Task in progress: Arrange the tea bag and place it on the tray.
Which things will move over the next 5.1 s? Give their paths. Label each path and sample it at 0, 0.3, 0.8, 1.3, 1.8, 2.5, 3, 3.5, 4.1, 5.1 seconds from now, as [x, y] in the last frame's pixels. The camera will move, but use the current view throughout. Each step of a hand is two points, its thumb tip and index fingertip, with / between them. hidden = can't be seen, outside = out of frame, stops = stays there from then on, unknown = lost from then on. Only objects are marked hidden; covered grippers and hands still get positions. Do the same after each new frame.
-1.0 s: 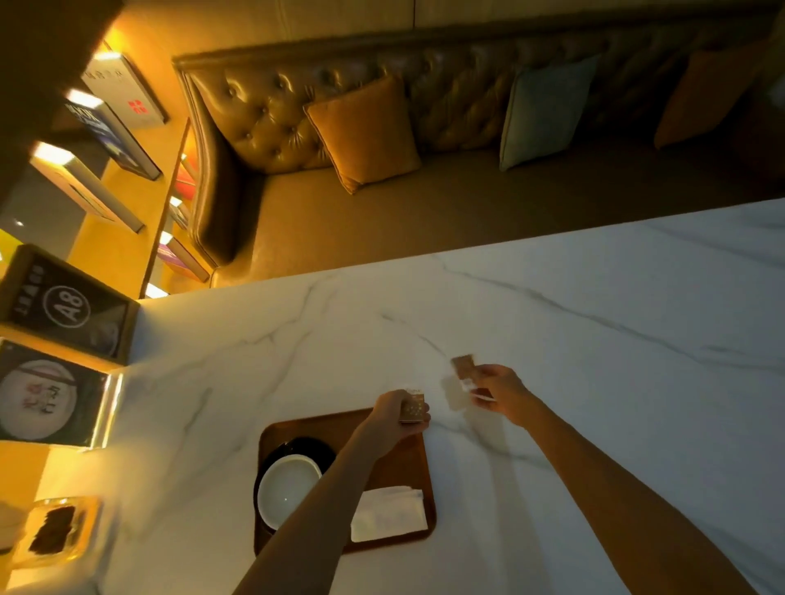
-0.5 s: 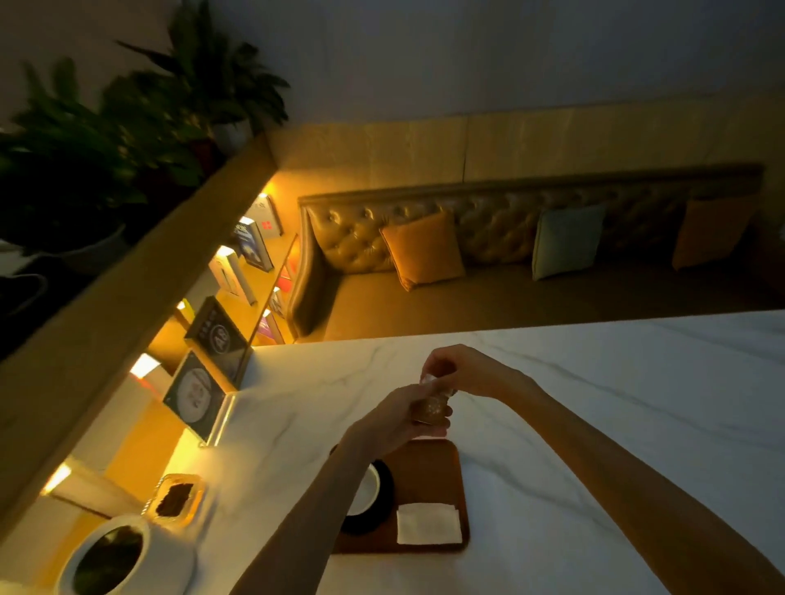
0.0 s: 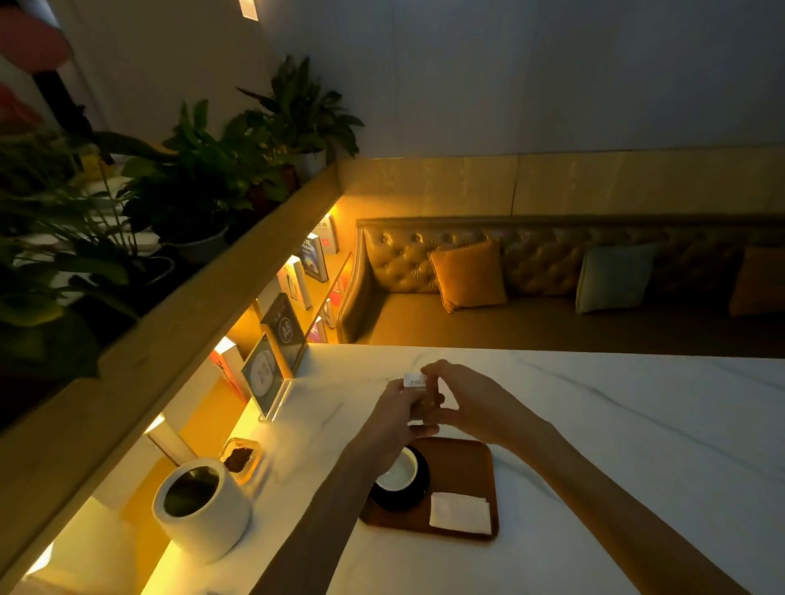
brown and white tea bag packet: [420, 394] [419, 388] [436, 362] [438, 356] [435, 369] [425, 396] [441, 411] [451, 418] [461, 479] [462, 465]
left hand: [426, 381]/[431, 381] [426, 383]/[420, 377] [432, 358]/[440, 356] [439, 353]/[440, 351] [423, 365]/[426, 362] [427, 407]/[427, 396] [425, 408]/[429, 401] [437, 417]/[439, 413] [445, 476]/[445, 474] [450, 471]/[450, 461]
right hand: [424, 411]/[423, 380] [422, 412]/[418, 377] [430, 390]/[429, 345] [432, 387]/[435, 344] [431, 400]/[434, 358] [445, 393]/[438, 379] [457, 404]/[444, 388] [470, 418]/[468, 397] [480, 483]/[478, 472] [479, 480]/[483, 457]

